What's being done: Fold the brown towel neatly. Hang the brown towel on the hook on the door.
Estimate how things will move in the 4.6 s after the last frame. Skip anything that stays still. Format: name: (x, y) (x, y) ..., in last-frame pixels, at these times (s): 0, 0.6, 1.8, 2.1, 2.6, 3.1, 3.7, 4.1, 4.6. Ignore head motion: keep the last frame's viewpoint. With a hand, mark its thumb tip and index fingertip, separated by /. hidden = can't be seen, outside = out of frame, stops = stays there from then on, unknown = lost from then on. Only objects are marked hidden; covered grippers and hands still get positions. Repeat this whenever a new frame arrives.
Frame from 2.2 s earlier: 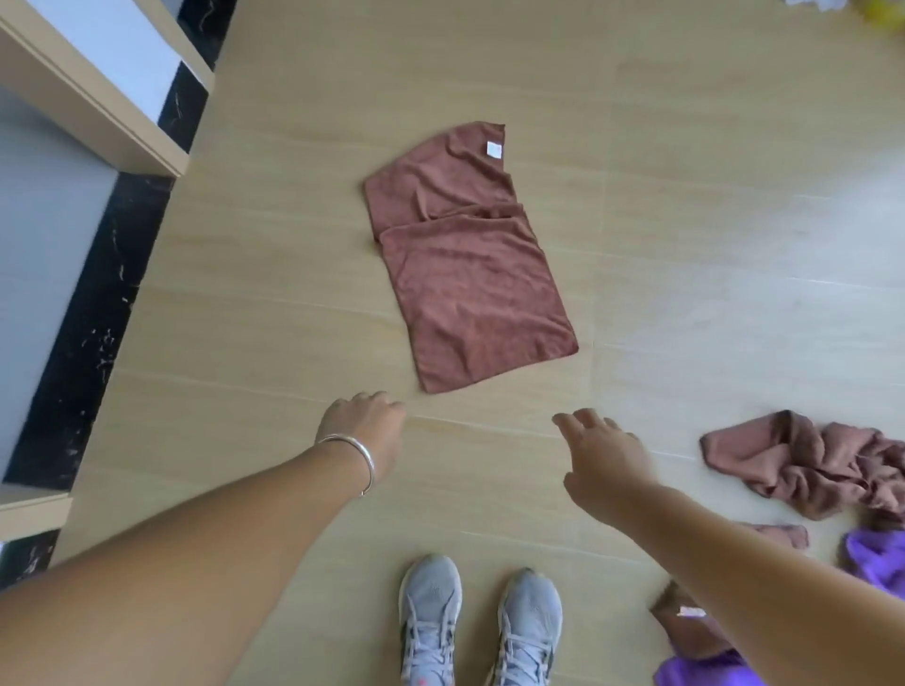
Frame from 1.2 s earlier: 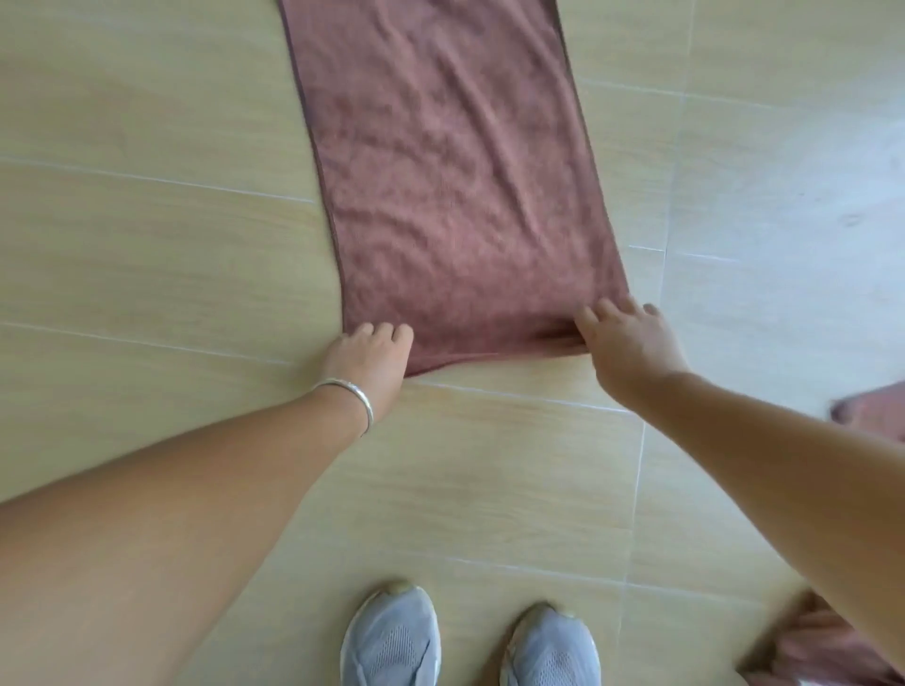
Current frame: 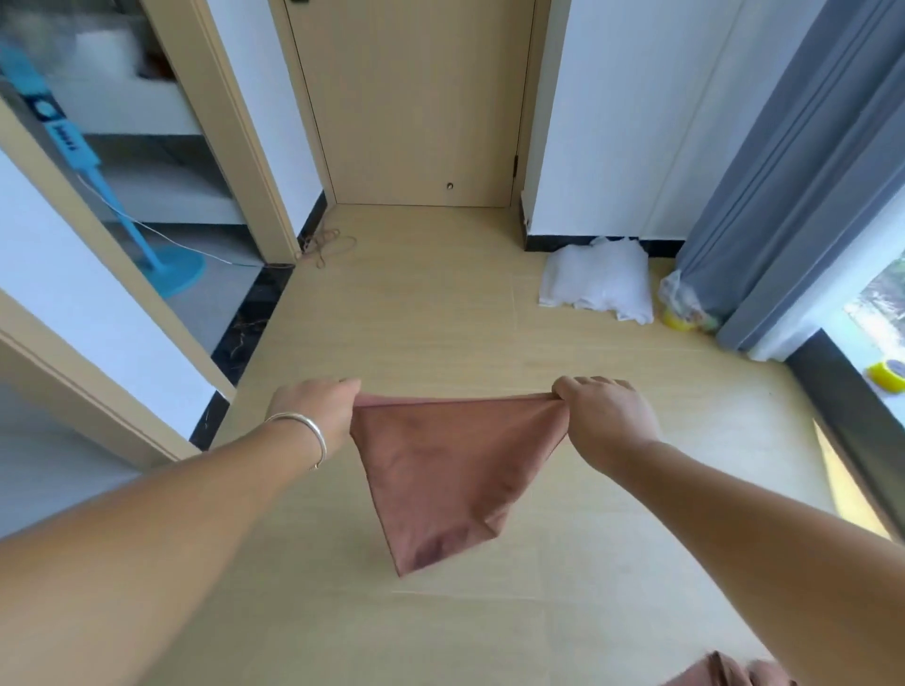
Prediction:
brown towel: (450, 470) (448, 545) (442, 630) (444, 627) (444, 627) (444, 639) (461, 621) (451, 508) (448, 430)
left hand: (325, 405)/(350, 396) (309, 604)/(348, 571) (361, 559)/(353, 543) (387, 671)/(382, 633) outside outside/(362, 682) (308, 584)/(334, 578) (237, 475)/(268, 488) outside
right hand: (582, 403)/(559, 395) (582, 634)/(563, 625) (514, 557)/(508, 533) (489, 653)/(481, 618) outside/(489, 674) outside/(505, 681) (563, 584)/(546, 588) (632, 482)/(595, 479) outside/(830, 152)

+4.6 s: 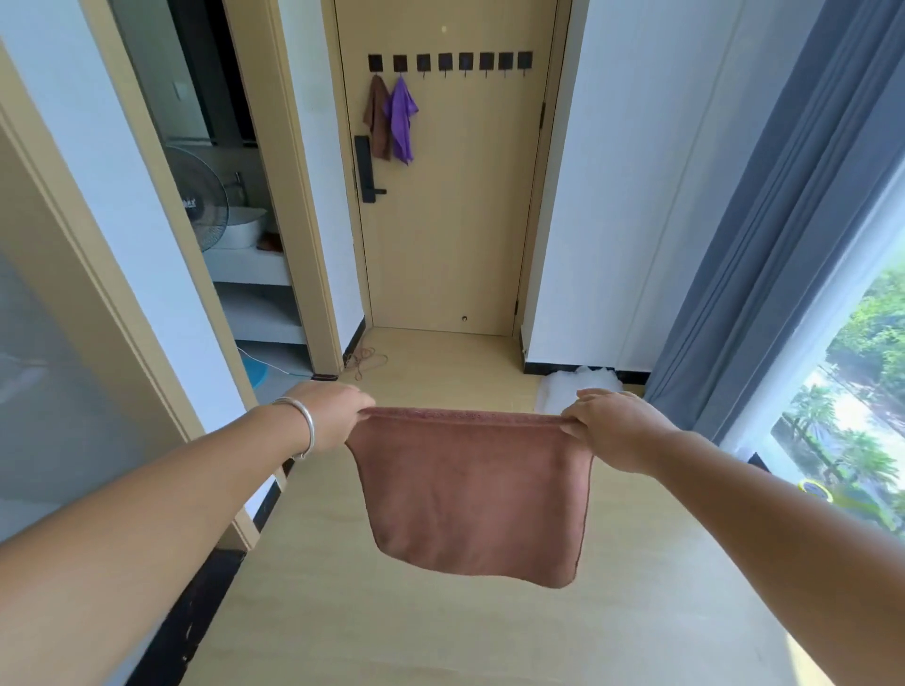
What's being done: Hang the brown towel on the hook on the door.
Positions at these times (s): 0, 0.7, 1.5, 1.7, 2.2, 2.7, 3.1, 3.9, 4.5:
brown towel: (474, 495) (499, 300) (565, 289) (539, 281) (441, 206) (428, 190) (453, 161) (431, 153) (415, 135)
left hand: (359, 407)/(352, 426) (314, 117)/(316, 155) (393, 9)/(378, 61) (389, 64)/(378, 101) (324, 60)/(318, 85) (333, 77)/(329, 95) (373, 59)/(370, 73) (377, 81)/(374, 92) (367, 83)/(365, 93)
right hand: (562, 419)/(565, 428) (675, 126)/(666, 158) (780, 29)/(762, 72) (703, 71)/(697, 105) (528, 69)/(542, 94) (494, 85)/(506, 101) (508, 65)/(513, 78) (473, 84)/(477, 95) (448, 86)/(452, 95)

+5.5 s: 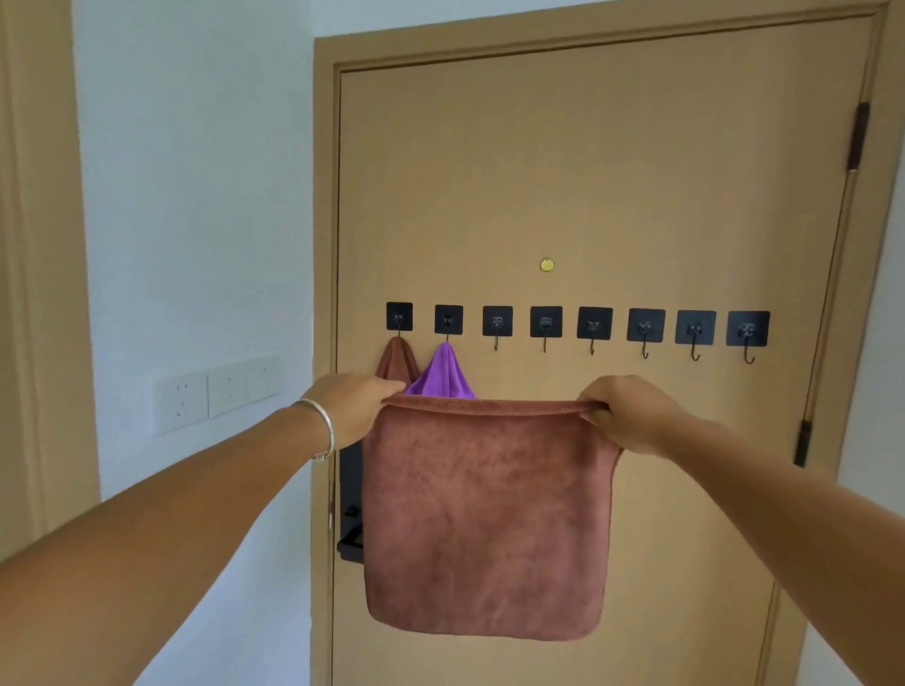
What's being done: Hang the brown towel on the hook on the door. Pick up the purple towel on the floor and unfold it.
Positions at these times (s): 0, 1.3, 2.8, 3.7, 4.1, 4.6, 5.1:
brown towel: (488, 516) (484, 403) (503, 375) hidden hidden hidden hidden
left hand: (382, 394)/(399, 394) (458, 352)/(480, 332) (638, 363)/(645, 337) outside outside unknown
right hand: (589, 405)/(581, 419) (527, 348)/(516, 334) (705, 373)/(717, 350) outside unknown

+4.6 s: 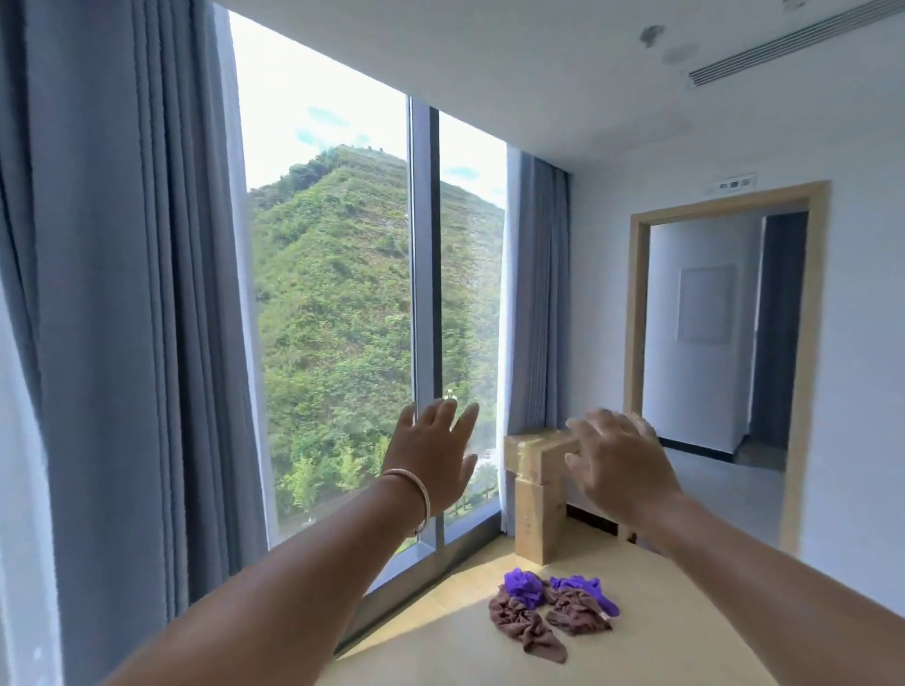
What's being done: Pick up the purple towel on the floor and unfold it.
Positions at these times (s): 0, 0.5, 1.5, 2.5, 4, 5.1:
left hand: (477, 449)/(474, 395) (714, 464)/(707, 415) (776, 417)/(774, 386) (881, 400)/(870, 375) (820, 426)/(805, 412) (676, 422)/(658, 414)
right hand: (569, 453)/(568, 423) (828, 481)/(824, 449) (891, 431)/(896, 409) outside (850, 433)/(852, 425) (695, 419)/(685, 413)

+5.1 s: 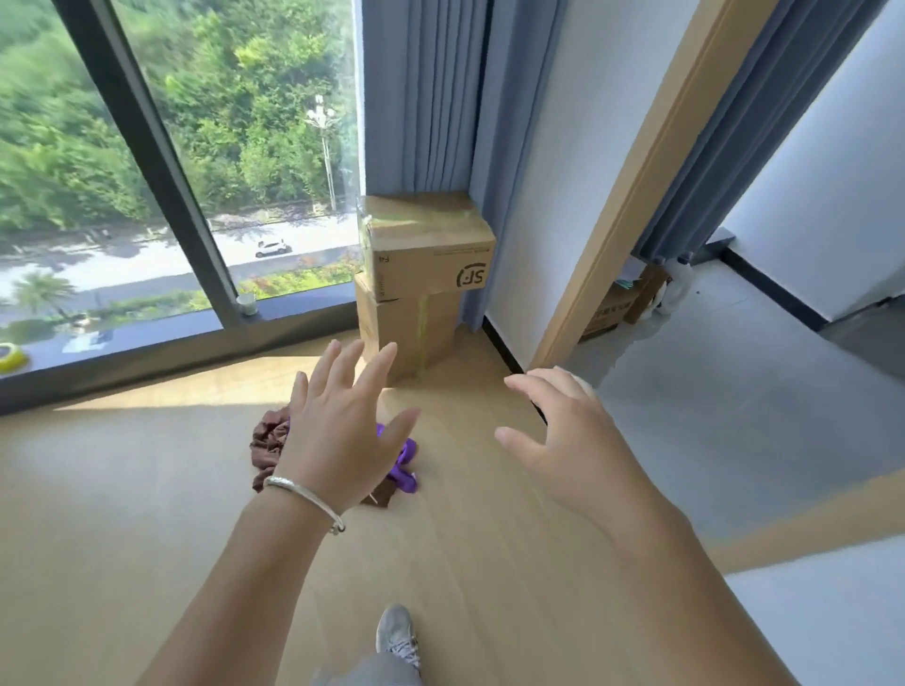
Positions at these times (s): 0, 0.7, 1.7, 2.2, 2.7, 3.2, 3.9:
purple towel: (402, 464) (402, 464) (402, 464) (402, 464) (390, 439) (354, 405) (169, 535)
left hand: (413, 402)/(390, 340) (342, 365)/(308, 339) (394, 469)/(384, 452) (397, 448)/(404, 436) (384, 443)/(387, 443) (338, 377)/(335, 384) (99, 564)/(102, 572)
right hand: (501, 420)/(505, 369) (427, 360)/(416, 325) (425, 454)/(417, 440) (410, 479)/(412, 473) (405, 478)/(406, 469) (368, 388)/(367, 392) (207, 463)/(179, 460)

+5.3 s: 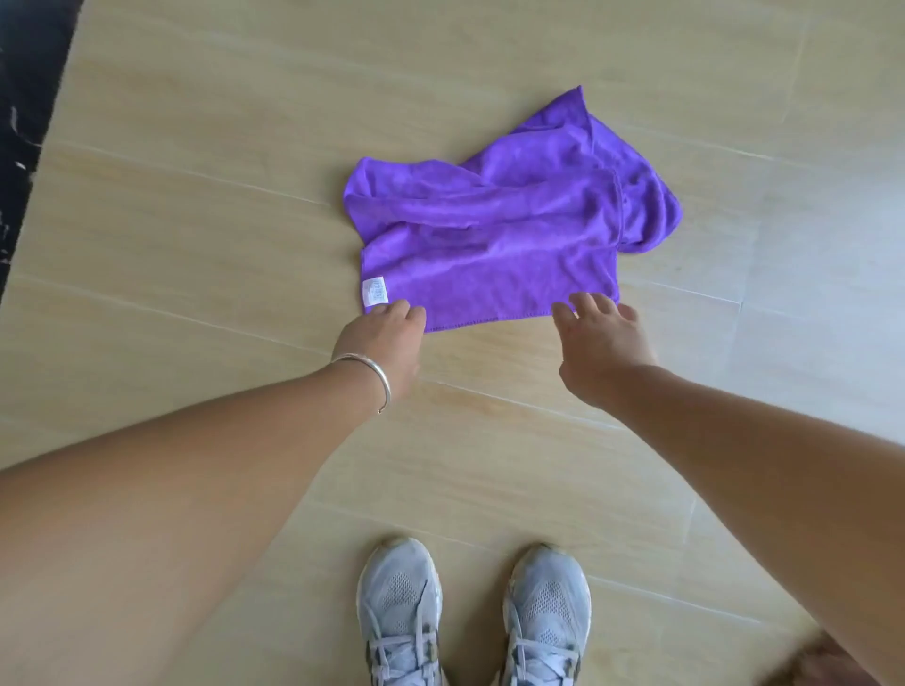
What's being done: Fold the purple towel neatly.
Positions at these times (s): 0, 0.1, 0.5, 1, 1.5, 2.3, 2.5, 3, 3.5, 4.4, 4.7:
purple towel: (509, 226) (509, 226) (508, 252) (553, 430) hidden hidden hidden (562, 270) (532, 332) (516, 298) (515, 297)
left hand: (408, 350)/(410, 327) (414, 349)/(416, 314) (393, 339)/(410, 322) (347, 521)/(346, 531) unknown
right hand: (576, 351)/(560, 311) (579, 336)/(562, 294) (581, 356)/(567, 347) (596, 604)/(609, 555) unknown

